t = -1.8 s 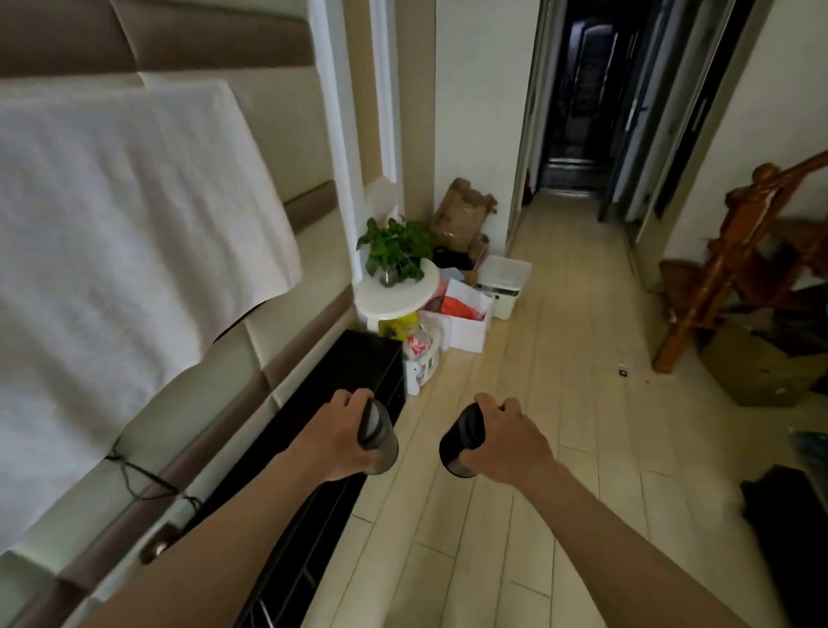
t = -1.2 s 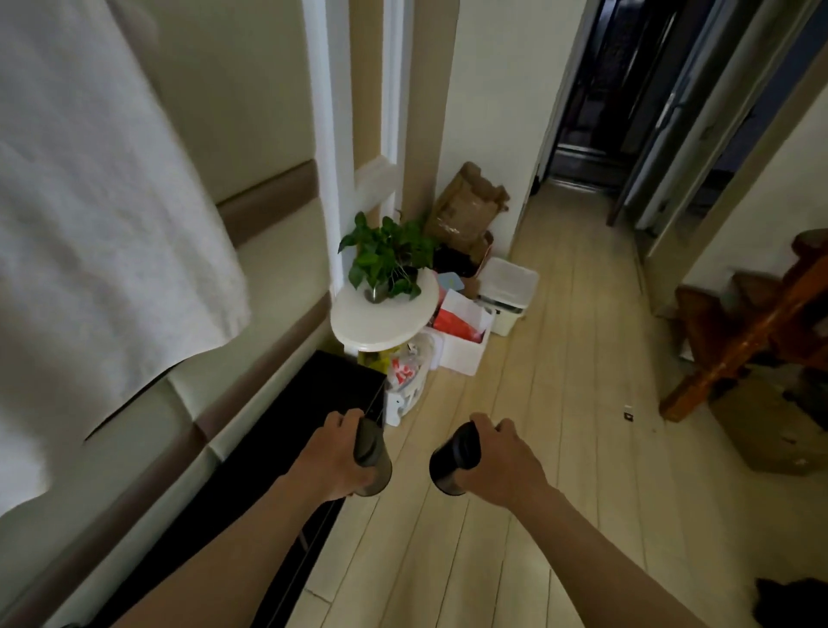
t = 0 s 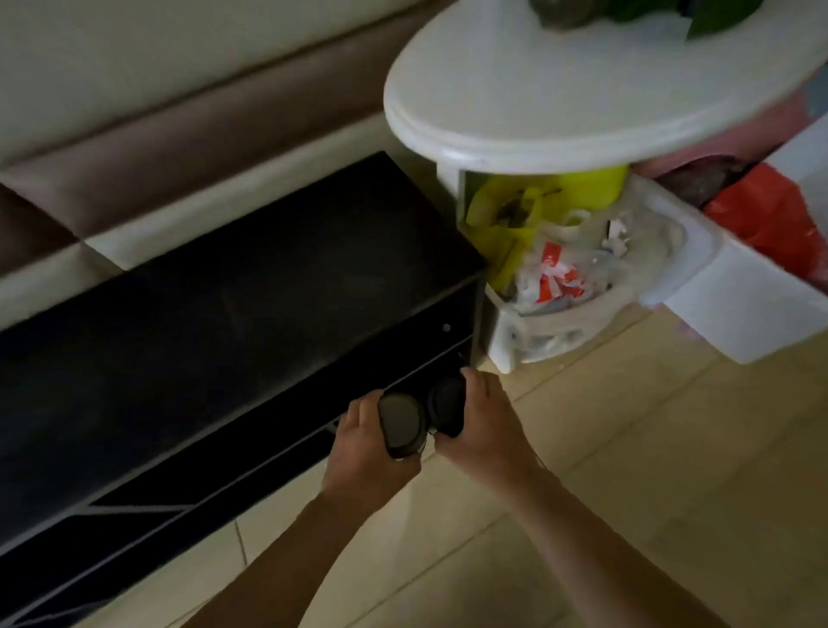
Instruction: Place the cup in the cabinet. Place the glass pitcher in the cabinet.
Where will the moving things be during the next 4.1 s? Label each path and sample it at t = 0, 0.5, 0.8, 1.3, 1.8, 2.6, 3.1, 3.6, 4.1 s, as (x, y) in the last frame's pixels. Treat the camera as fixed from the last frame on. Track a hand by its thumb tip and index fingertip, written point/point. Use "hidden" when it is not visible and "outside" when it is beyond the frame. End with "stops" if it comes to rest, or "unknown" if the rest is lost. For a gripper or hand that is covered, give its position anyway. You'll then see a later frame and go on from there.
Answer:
gray lidded cup: (402, 423) (402, 406) (397, 392) hidden hidden hidden (375, 404) hidden hidden
black lidded cup: (446, 405) (435, 395) (421, 385) hidden hidden (413, 387) (413, 387) (413, 387) hidden
left hand: (423, 452)/(383, 390) (419, 415)/(384, 386) (403, 395)/(387, 391) (384, 386)/(388, 395) (383, 397)/(383, 388) (395, 409)/(381, 387) (407, 430)/(410, 406) (406, 412)/(404, 383) (404, 375)/(397, 342)
right hand: (430, 435)/(461, 365) (430, 402)/(445, 355) (412, 388)/(429, 346) (392, 380)/(403, 350) (407, 383)/(412, 360) (412, 399)/(430, 347) (448, 413)/(450, 390) (450, 400)/(454, 373) (425, 372)/(434, 331)

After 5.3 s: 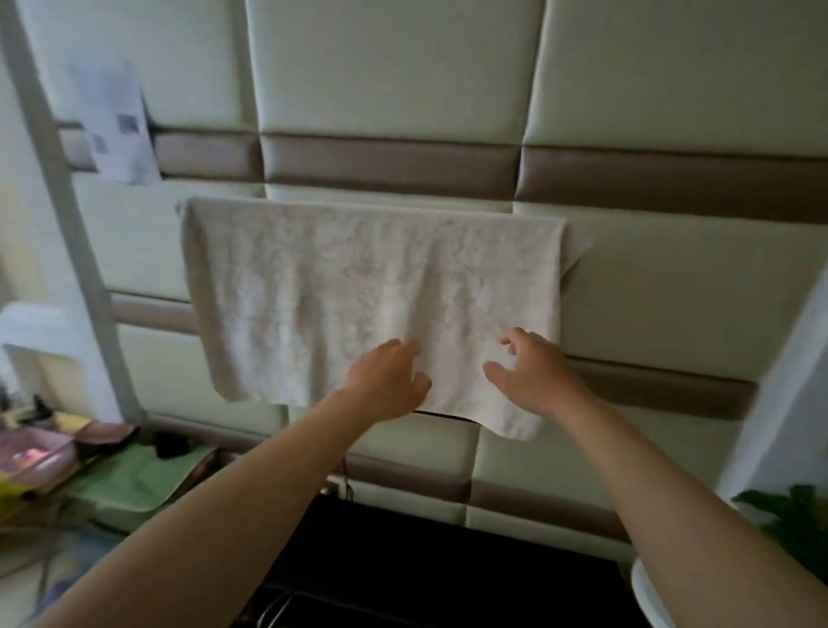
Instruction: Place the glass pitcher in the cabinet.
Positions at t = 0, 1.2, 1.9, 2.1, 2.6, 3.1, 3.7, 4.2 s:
left hand: (424, 369)/(419, 346) outside outside outside outside outside outside outside
right hand: (486, 364)/(501, 343) (70, 370)/(87, 352) outside outside outside outside outside outside

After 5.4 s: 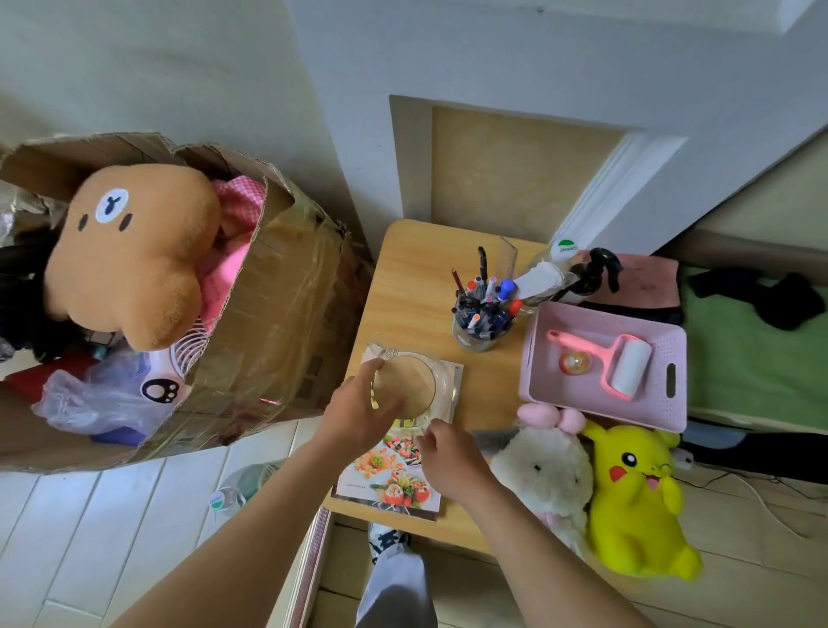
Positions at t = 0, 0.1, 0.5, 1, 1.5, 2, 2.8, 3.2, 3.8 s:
glass pitcher with wooden lid: (406, 391) (413, 384) (549, 377) outside hidden hidden hidden hidden hidden
left hand: (402, 394)/(382, 358) (409, 386)/(388, 349) (572, 391)/(529, 327) outside unknown
right hand: (420, 429)/(425, 446) (427, 426)/(435, 448) (580, 450)/(591, 476) outside unknown

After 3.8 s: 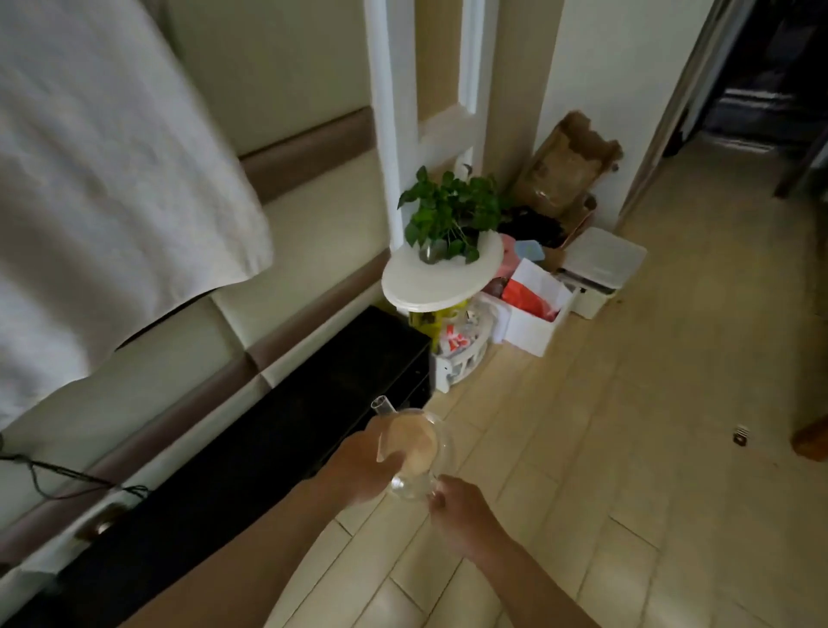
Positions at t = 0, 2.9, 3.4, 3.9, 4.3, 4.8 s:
glass pitcher with wooden lid: (414, 451) (324, 419) (335, 426) (331, 434) stops
left hand: (404, 453)/(397, 420) (329, 425)/(322, 421) (344, 445)/(330, 434) (394, 459)/(387, 437) (386, 473)/(380, 454) (379, 473)/(375, 456)
right hand: (432, 492)/(429, 501) (340, 439)/(346, 418) (374, 440)/(374, 419) (416, 448)/(418, 429) (441, 467)/(444, 446) (435, 461)/(439, 444)

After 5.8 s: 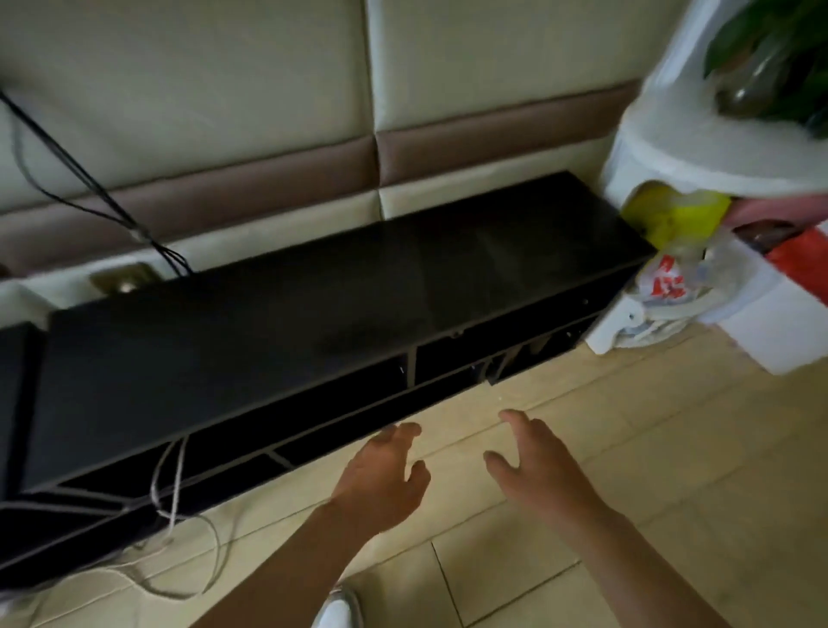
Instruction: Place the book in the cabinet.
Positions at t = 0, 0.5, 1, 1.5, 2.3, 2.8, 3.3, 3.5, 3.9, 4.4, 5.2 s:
left hand: (424, 456)/(420, 419) outside unknown
right hand: (486, 448)/(500, 406) outside unknown

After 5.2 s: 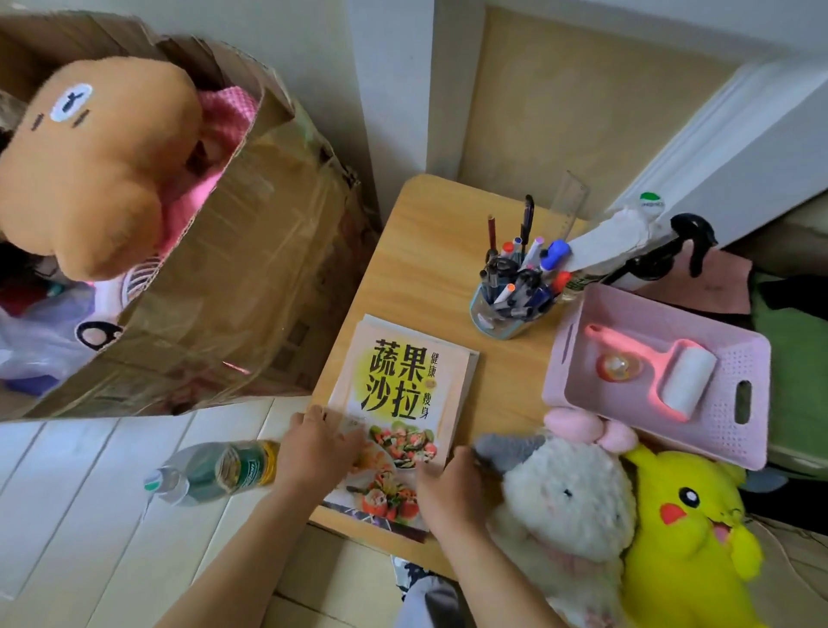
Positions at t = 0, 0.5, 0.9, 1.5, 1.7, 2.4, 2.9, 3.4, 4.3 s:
salad cookbook stack: (399, 425) (393, 427) (372, 449) hidden hidden hidden hidden hidden hidden
left hand: (366, 424)/(332, 431) (383, 422)/(350, 425) (361, 461)/(336, 450) unknown
right hand: (424, 458)/(447, 453) (429, 462)/(449, 449) (407, 486)/(412, 469) unknown

